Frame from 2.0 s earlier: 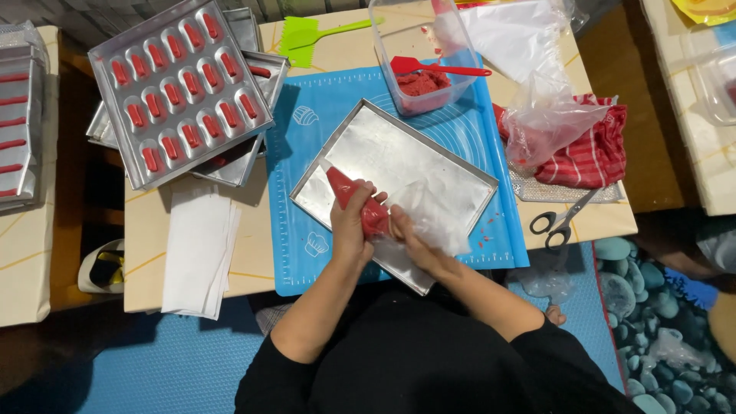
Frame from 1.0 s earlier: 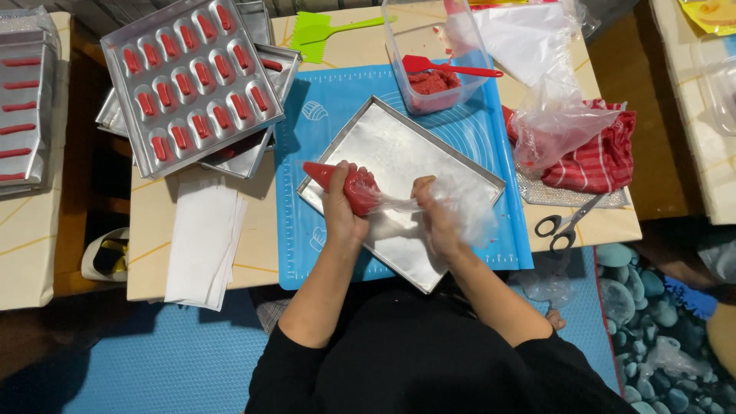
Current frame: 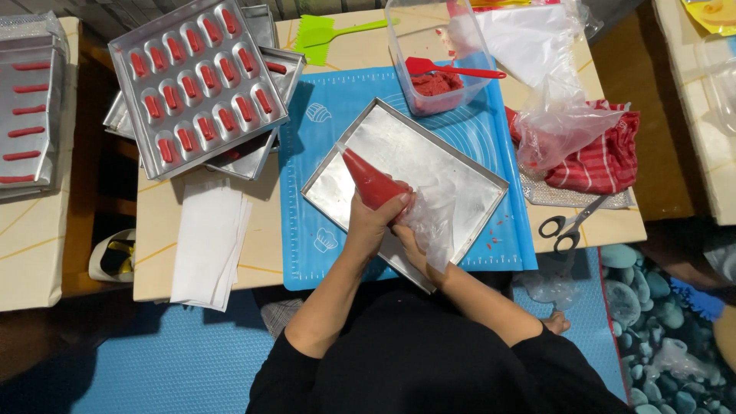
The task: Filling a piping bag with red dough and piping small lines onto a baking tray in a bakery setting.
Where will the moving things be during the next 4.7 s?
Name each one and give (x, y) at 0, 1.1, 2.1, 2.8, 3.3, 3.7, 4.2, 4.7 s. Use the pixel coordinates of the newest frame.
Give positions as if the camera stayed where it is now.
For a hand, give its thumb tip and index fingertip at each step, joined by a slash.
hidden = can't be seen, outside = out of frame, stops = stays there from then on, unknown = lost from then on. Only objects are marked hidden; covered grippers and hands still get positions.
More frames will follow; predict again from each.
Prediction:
piping bag of red dough: (385, 193) (385, 205) (372, 220) (371, 220) (377, 222) (381, 213) (379, 212) (389, 227)
left hand: (409, 200)/(386, 176) (373, 181)/(375, 172) (361, 189)/(365, 202) (355, 188)/(363, 204) (365, 185)/(370, 193) (399, 200)/(391, 196) (391, 199)/(382, 198) (380, 193)/(385, 198)
right hand: (387, 219)/(396, 208) (465, 185)/(439, 222) (425, 179)/(426, 219) (426, 179)/(425, 218) (411, 229)/(411, 256) (392, 241)/(401, 262) (424, 208)/(418, 240) (428, 179)/(441, 214)

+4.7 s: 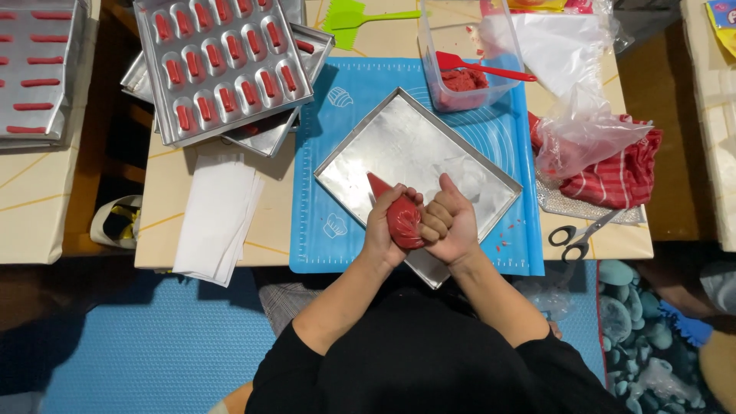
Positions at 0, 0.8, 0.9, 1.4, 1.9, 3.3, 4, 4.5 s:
piping bag of red dough: (404, 221) (403, 230) (403, 230) (400, 215) (386, 208) (379, 209) (393, 201) (392, 198)
left hand: (399, 185)/(403, 191) (425, 221)/(413, 221) (426, 221)/(413, 221) (396, 181)/(402, 180) (380, 178)/(383, 188) (366, 175)/(372, 191) (402, 184)/(397, 181) (413, 189)/(400, 182)
right hand: (449, 177)/(458, 213) (448, 196)/(454, 234) (449, 196)/(453, 234) (473, 207)/(442, 238) (448, 169)/(437, 209) (444, 169)/(431, 209) (402, 229)/(403, 225) (398, 219)/(399, 216)

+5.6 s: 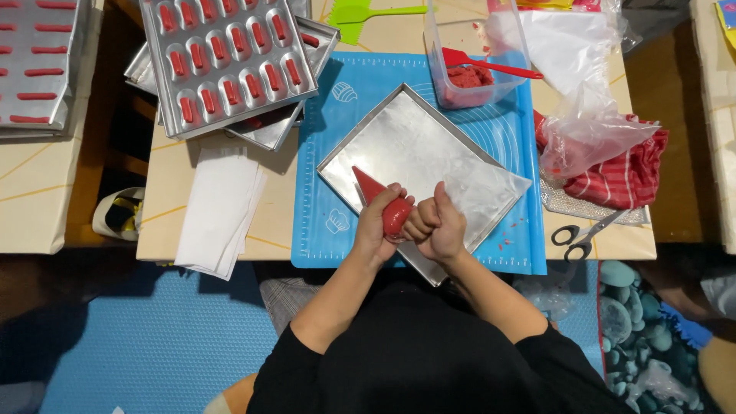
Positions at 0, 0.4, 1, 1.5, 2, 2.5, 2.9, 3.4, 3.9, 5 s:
piping bag of red dough: (393, 212) (387, 210) (384, 209) (392, 221) (394, 225) (396, 226) (399, 204) (409, 188) (422, 191) (446, 238)
black-handled scissors: hidden hidden hidden hidden hidden hidden hidden (597, 236) (611, 255) (537, 266)
left hand: (398, 189)/(395, 189) (379, 178)/(382, 190) (371, 174)/(376, 189) (406, 201)/(403, 217) (412, 206)/(410, 222) (418, 211)/(413, 222) (401, 165)/(397, 175) (430, 150)/(432, 159) (444, 161)/(448, 164) (484, 223)/(490, 236)
right hand: (452, 183)/(443, 225) (445, 171)/(440, 213) (443, 168)/(438, 209) (452, 218)/(447, 261) (448, 216)/(445, 259) (444, 215)/(440, 256) (450, 245)/(430, 262) (571, 240)/(604, 242) (594, 277)/(606, 279) (528, 295)/(515, 281)

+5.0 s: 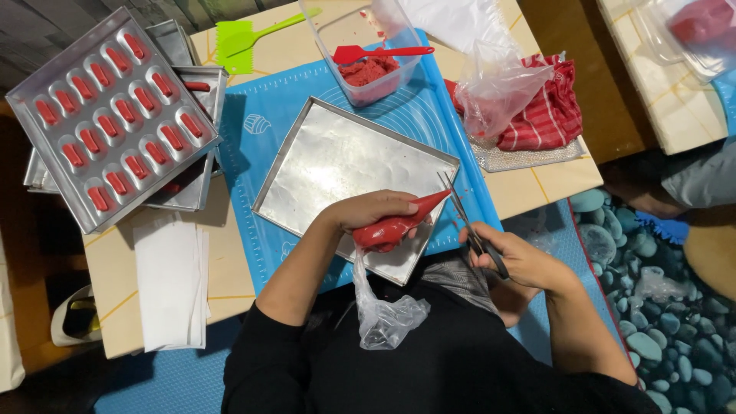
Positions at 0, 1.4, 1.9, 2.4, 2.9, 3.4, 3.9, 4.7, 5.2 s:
piping bag of red dough: (385, 231) (383, 212) (323, 210) (315, 213) (314, 212) (338, 207) (328, 203) (309, 205) (321, 215)
black-handled scissors: (471, 231) (527, 201) (536, 169) (547, 171) (540, 171) (528, 177) stops
left hand: (414, 206)/(426, 215) (407, 181)/(418, 194) (322, 176)/(332, 167) (303, 181)/(309, 177) (301, 181)/(304, 180) (319, 177)/(314, 179) (334, 188)/(323, 180) (289, 181)/(292, 183) (306, 190)/(306, 191)
right hand: (474, 261)/(463, 249) (529, 228)/(536, 197) (567, 185)/(546, 159) (578, 188)/(564, 165) (564, 189)/(553, 168) (382, 244)/(388, 216) (341, 220)/(349, 209) (348, 215)/(350, 228) (371, 181)/(360, 219)

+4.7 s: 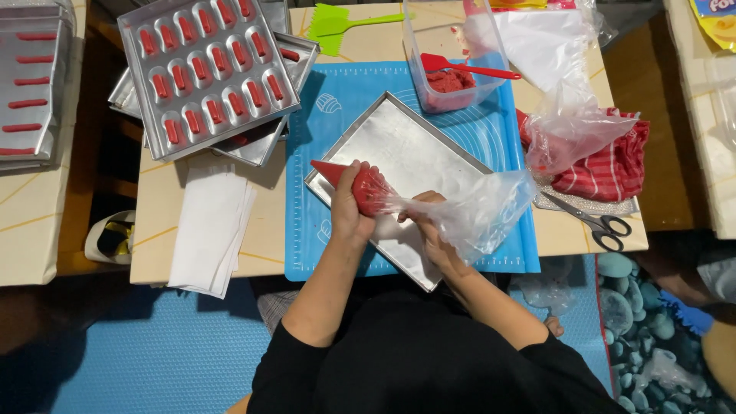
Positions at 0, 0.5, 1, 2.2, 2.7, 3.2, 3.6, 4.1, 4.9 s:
piping bag of red dough: (370, 191) (380, 203) (370, 206) (364, 210) stops
left hand: (358, 164)/(356, 168) (372, 177)/(368, 178) (369, 180)/(372, 185) (361, 185)/(362, 194) (354, 183)/(362, 194) (353, 182)/(362, 194) (351, 181)/(361, 194) (350, 178)/(358, 188) (346, 179)/(353, 196)
right hand: (408, 209)/(405, 223) (439, 183)/(417, 216) (432, 195)/(407, 232) (417, 179)/(407, 220) stops

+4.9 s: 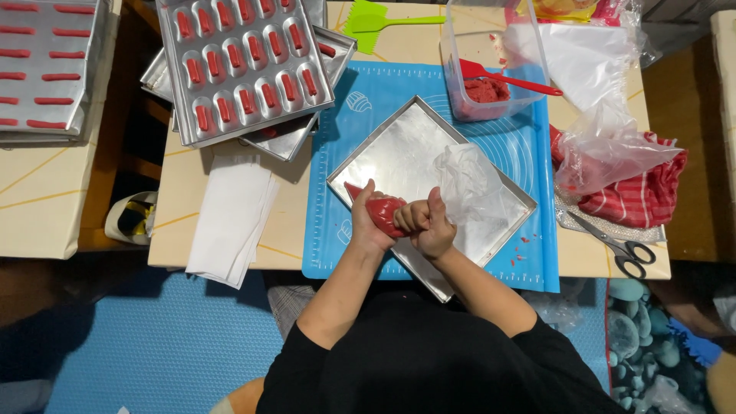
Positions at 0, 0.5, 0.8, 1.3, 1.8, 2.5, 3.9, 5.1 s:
piping bag of red dough: (385, 214) (387, 216) (388, 214) (385, 217) (387, 216) (389, 216) (406, 180) (449, 131)
left hand: (370, 179)/(375, 196) (372, 179)/(374, 197) (370, 179)/(374, 196) (368, 180)/(369, 197) (370, 180)/(370, 196) (371, 180)/(372, 195) (428, 174)/(410, 160) (472, 134)/(459, 126)
right hand: (447, 189)/(431, 229) (449, 191)/(434, 231) (453, 190)/(438, 231) (446, 194)/(432, 235) (450, 195)/(436, 235) (456, 197)/(441, 238) (481, 188)/(490, 165) (553, 107)/(543, 99)

